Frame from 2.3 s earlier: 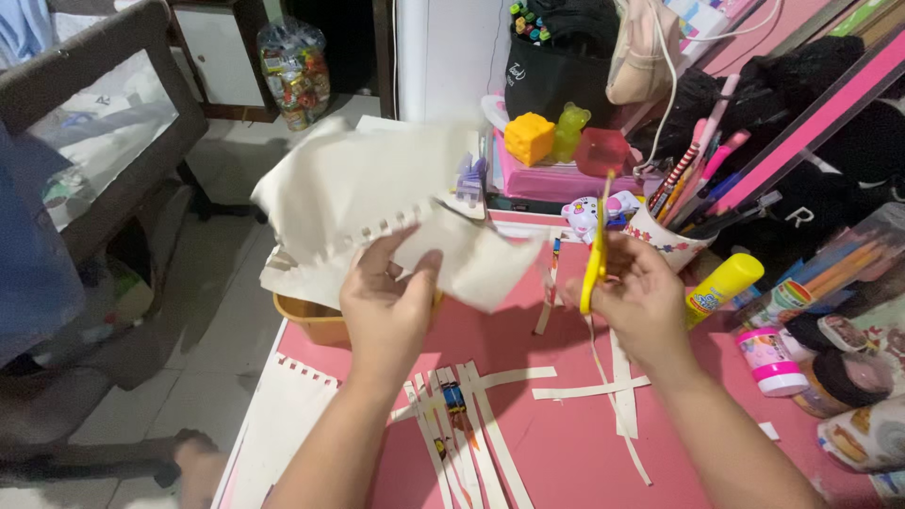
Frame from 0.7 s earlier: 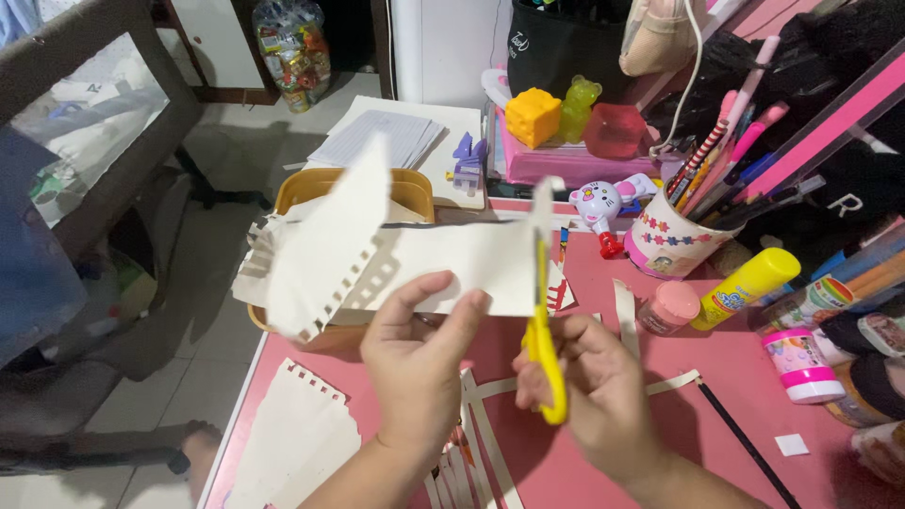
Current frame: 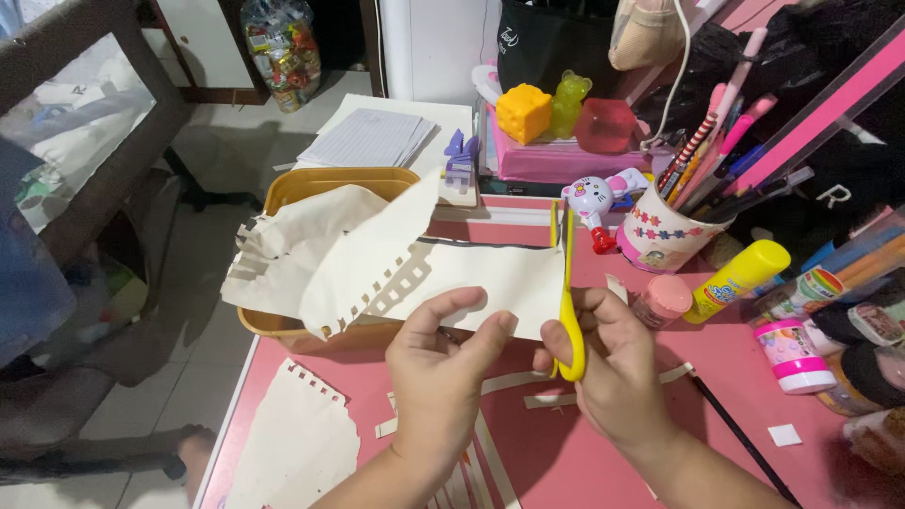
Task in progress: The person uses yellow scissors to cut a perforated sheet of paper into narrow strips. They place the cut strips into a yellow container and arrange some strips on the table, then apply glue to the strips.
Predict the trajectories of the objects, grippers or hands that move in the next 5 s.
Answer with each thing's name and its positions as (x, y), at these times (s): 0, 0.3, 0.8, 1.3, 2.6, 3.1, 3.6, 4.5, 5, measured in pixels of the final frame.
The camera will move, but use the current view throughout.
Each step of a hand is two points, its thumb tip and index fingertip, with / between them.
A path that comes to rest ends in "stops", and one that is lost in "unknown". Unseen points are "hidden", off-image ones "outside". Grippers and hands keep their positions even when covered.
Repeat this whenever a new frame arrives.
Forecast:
yellow scissors: (567, 304) (564, 297) (520, 353) (522, 343) (541, 311) (511, 342) (516, 333) (534, 312) (537, 299)
perforated paper sheet with black edge: (427, 280) (422, 277) (371, 262) (371, 263) (309, 252) (360, 254) (382, 258) (409, 270) (414, 271)
left hand: (505, 322)/(482, 297) (497, 316)/(475, 290) (464, 299)/(439, 278) (471, 301)/(443, 279) (396, 263)/(374, 241) (451, 282)/(432, 258) (469, 289)/(447, 263) (498, 307)/(475, 278) (500, 310)/(477, 279)
right hand: (552, 326)/(550, 309) (548, 330)/(549, 312) (508, 390)/(511, 347) (517, 380)/(514, 340) (534, 340)/(532, 313) (501, 376)/(518, 355) (503, 364)/(509, 339) (520, 339)/(519, 320) (525, 328)/(526, 305)

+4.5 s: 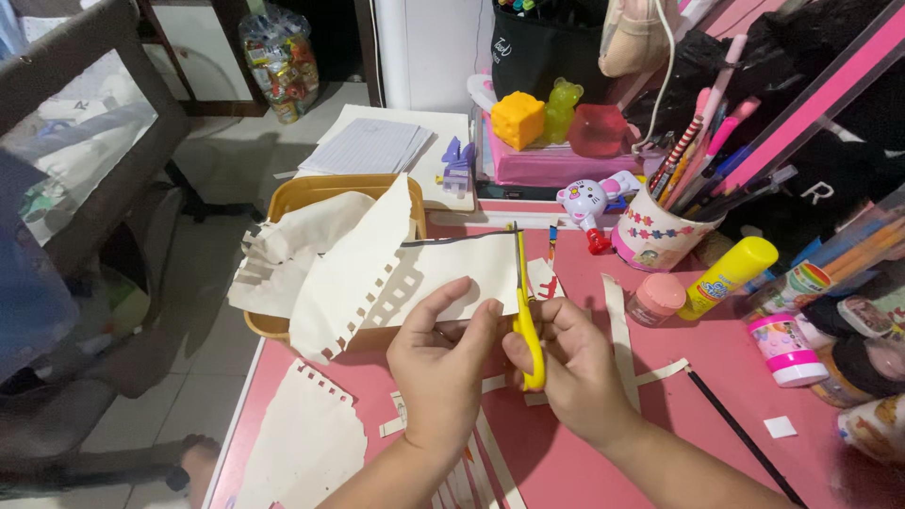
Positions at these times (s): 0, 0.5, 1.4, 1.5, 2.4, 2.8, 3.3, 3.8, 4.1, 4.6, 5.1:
yellow scissors: (526, 314) (529, 302) (509, 336) (505, 331) (530, 309) (540, 312) (536, 322) (357, 383) (286, 384) (376, 144) (420, 181)
perforated paper sheet with black edge: (403, 276) (408, 276) (385, 272) (383, 272) (408, 280) (318, 252) (224, 202) (54, 285) outside outside (215, 222)
torn perforated paper scrap: (304, 436) (304, 436) (304, 436) (304, 436) (304, 436) (304, 436) (304, 436) (304, 436) (282, 486) (318, 245) (316, 281)
left hand: (490, 310)/(468, 283) (492, 312)/(470, 283) (478, 302)/(455, 269) (475, 301)/(453, 271) (501, 321)/(487, 289) (382, 274)/(344, 245) (286, 270)/(212, 242) (124, 289)/(32, 259) (10, 342)/outside (82, 293)/outside (287, 246)/(205, 199)
right hand: (513, 341)/(512, 323) (518, 330)/(519, 308) (499, 367)/(500, 337) (494, 369)/(501, 339) (521, 338)/(522, 316) (565, 293)/(523, 321) (539, 349)/(522, 330) (372, 426)/(355, 374) (324, 414)/(321, 383) (381, 184)/(396, 160) (412, 215)/(437, 176)

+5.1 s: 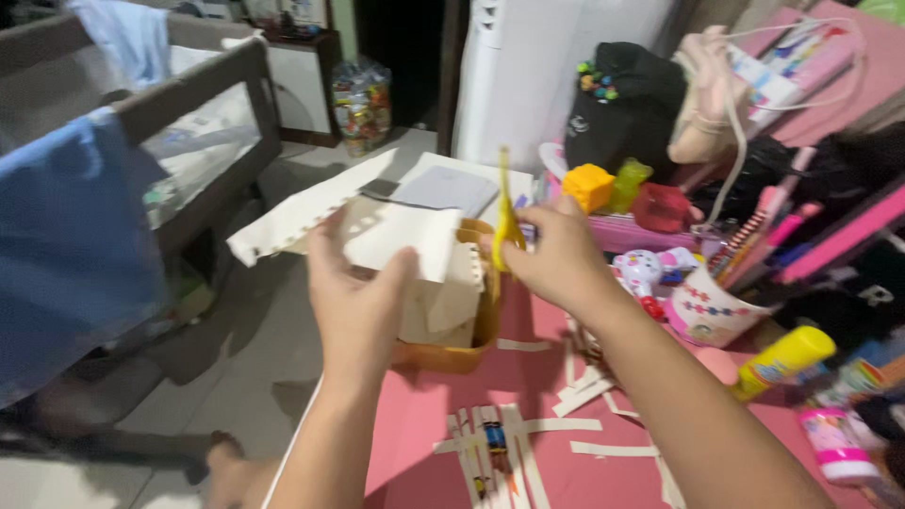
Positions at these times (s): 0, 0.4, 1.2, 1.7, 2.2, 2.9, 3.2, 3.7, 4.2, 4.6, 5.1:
yellow scissors: (505, 219) (650, 374) (583, 433) (598, 421) (601, 413) (618, 410) (620, 420) (593, 421) (594, 421) (602, 415) (608, 409)
perforated paper sheet with black edge: (356, 223) (492, 265) (503, 307) (506, 319) (512, 322) (527, 331) (505, 315) (510, 317) (516, 324) (522, 331) (523, 334)
left hand: (407, 251)/(351, 205) (549, 307)/(530, 262) (580, 350)/(541, 300) (583, 373)/(540, 318) (587, 376)/(544, 322) (597, 389)/(560, 335) (572, 360)/(542, 319) (583, 364)/(551, 318) (586, 371)/(555, 327) (596, 379)/(564, 329) (595, 390)/(566, 339)
right hand: (494, 247)/(519, 218) (641, 415)/(624, 366) (576, 464)/(576, 431) (584, 452)/(574, 404) (581, 439)/(577, 411) (597, 427)/(595, 413) (611, 435)/(602, 404) (571, 442)/(573, 406) (572, 441)/(578, 409) (582, 435)/(584, 417) (592, 424)/(591, 416)

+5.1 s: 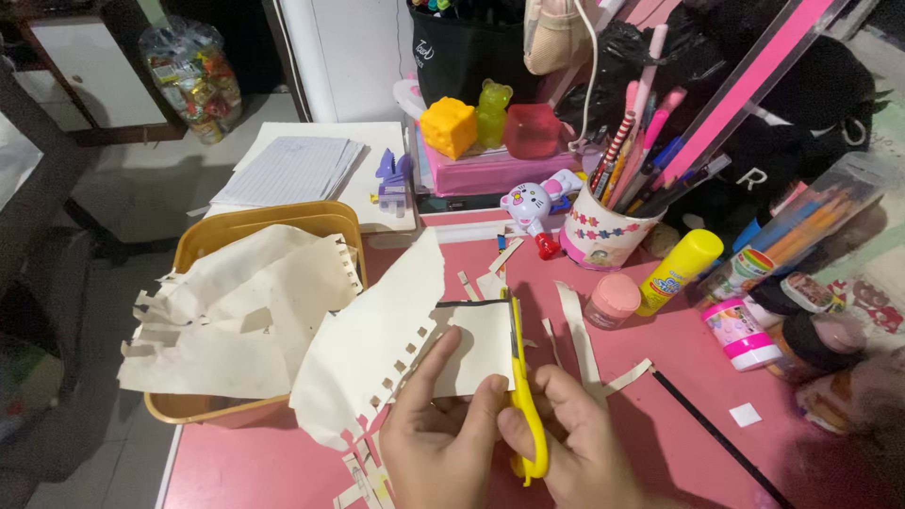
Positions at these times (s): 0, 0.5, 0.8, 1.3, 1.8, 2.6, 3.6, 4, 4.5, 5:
yellow scissors: (523, 392) (493, 419) (504, 415) (504, 406) (513, 402) (514, 403) (501, 405) (511, 396) (522, 389) (497, 421)
perforated paper sheet with black edge: (402, 344) (358, 327) (387, 337) (383, 338) (394, 342) (369, 329) (387, 340) (400, 343) (412, 347) (384, 323)
left hand: (497, 386)/(456, 331) (453, 356)/(407, 307) (479, 370)/(441, 322) (477, 369)/(439, 322) (488, 376)/(453, 326) (456, 361)/(428, 315) (469, 372)/(443, 322) (481, 377)/(460, 333) (490, 387)/(473, 339) (451, 358)/(415, 311)
right hand: (508, 417)/(507, 404) (485, 475)/(480, 428) (487, 457)/(481, 412) (484, 449)/(485, 413) (496, 434)/(495, 411) (502, 439)/(491, 395) (484, 447)/(485, 410) (499, 430)/(494, 400) (509, 412)/(501, 394) (486, 466)/(481, 419)

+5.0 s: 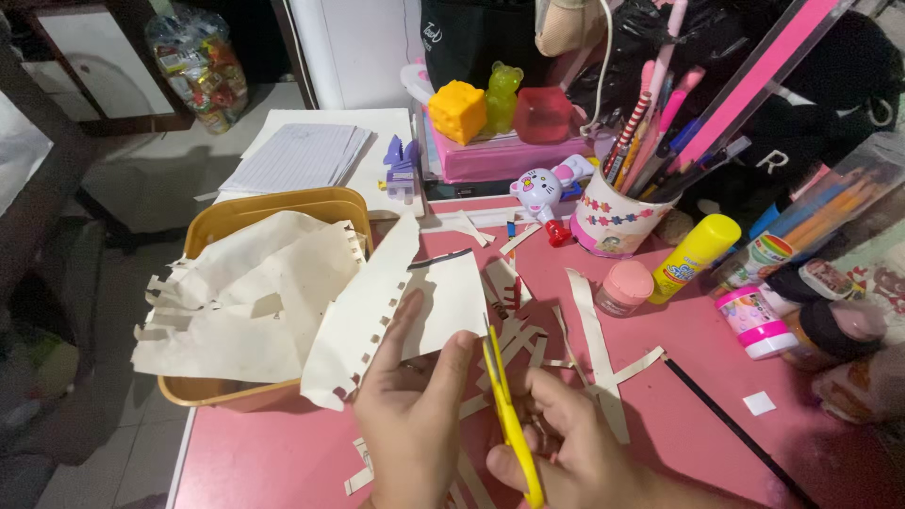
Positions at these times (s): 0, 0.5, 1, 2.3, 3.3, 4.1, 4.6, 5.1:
yellow scissors: (506, 410) (513, 399) (512, 392) (526, 390) (511, 393) (524, 380) (534, 371) (508, 406)
perforated paper sheet with black edge: (392, 311) (408, 321) (404, 321) (402, 319) (415, 321) (428, 328) (439, 332) (406, 315)
left hand: (461, 346)/(423, 300) (488, 357)/(446, 313) (487, 358)/(442, 310) (482, 359)/(450, 321) (483, 356)/(449, 316) (495, 366)/(463, 322) (507, 373)/(480, 328) (470, 342)/(469, 336)
right hand: (496, 455)/(490, 408) (497, 437)/(489, 389) (493, 435)/(496, 404) (518, 423)/(505, 376) (494, 438)/(499, 408) (511, 413)/(507, 384) (517, 402)/(516, 383) (497, 452)/(495, 410)

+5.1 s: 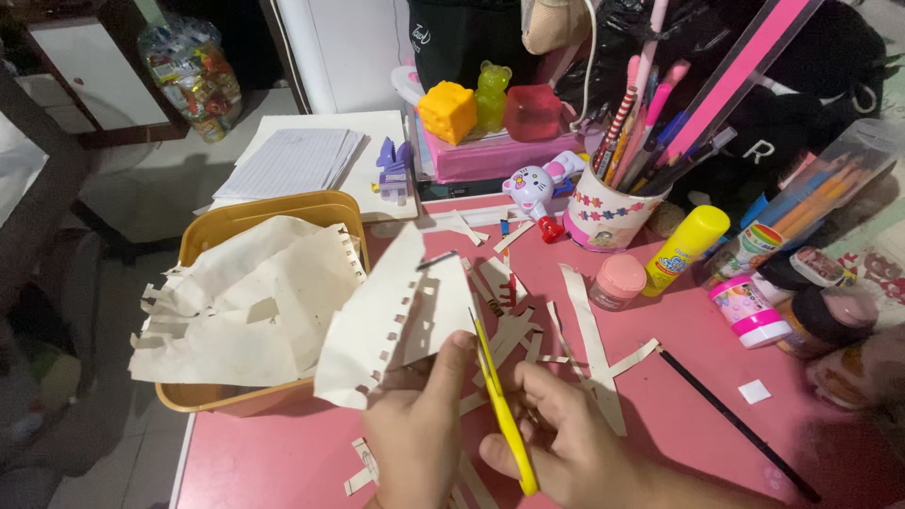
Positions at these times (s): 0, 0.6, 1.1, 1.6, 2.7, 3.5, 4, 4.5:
yellow scissors: (499, 403) (504, 392) (500, 386) (510, 374) (501, 391) (502, 383) (515, 369) (519, 362)
perforated paper sheet with black edge: (393, 317) (408, 324) (401, 321) (416, 329) (410, 322) (413, 323) (429, 326) (430, 323)
left hand: (457, 341)/(458, 335) (479, 354)/(452, 334) (461, 351)/(453, 334) (479, 361)/(458, 340) (473, 347)/(459, 331) (479, 350)/(465, 340) (490, 356)/(471, 333) (492, 355)/(470, 328)
right hand: (488, 450)/(487, 408) (484, 432)/(490, 408) (488, 432)/(484, 397) (497, 411)/(494, 389) (488, 431)/(476, 395) (484, 423)/(487, 400) (500, 402)/(497, 381) (504, 388)/(497, 366)

